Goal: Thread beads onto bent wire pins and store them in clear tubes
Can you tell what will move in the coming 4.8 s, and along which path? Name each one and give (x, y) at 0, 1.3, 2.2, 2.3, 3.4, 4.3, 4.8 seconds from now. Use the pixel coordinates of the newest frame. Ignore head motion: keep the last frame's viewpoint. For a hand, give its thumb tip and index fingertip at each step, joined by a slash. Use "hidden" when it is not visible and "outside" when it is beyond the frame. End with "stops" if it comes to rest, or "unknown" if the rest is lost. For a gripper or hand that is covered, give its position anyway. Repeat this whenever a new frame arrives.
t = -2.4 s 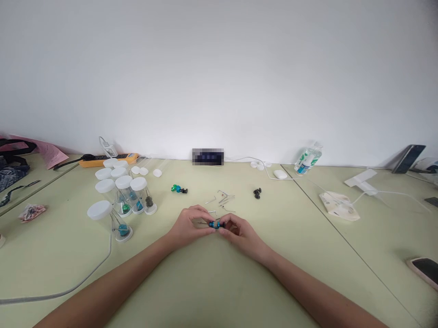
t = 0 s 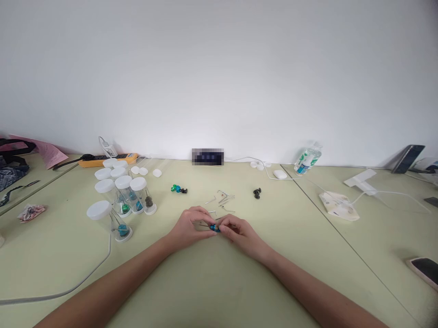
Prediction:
right hand: (223, 225)/(223, 235) (223, 223)/(222, 238) (222, 226)/(220, 231) (223, 224)/(222, 235) (223, 224)/(220, 236) (222, 225)/(220, 229) (221, 232)/(220, 225)

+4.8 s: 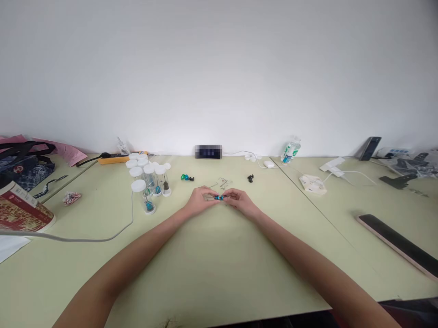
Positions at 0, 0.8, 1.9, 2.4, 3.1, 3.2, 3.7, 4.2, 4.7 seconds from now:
bent wire pin with blue beads: (219, 198) (219, 216) (218, 219) (218, 218) (217, 218) (220, 219) (217, 218) (221, 221) (216, 214)
left hand: (220, 201)/(221, 196) (219, 220)/(220, 214) (220, 224)/(220, 217) (220, 223)/(220, 217) (220, 223)/(221, 217) (220, 223)/(221, 217) (220, 222)/(221, 217) (222, 224)/(223, 219) (219, 220)/(218, 214)
right hand: (225, 199)/(224, 197) (225, 211)/(224, 215) (225, 220)/(226, 218) (225, 217)/(224, 216) (223, 218)/(224, 217) (223, 216)/(225, 218) (223, 216)/(226, 217) (224, 213)/(224, 216) (224, 217)/(224, 214)

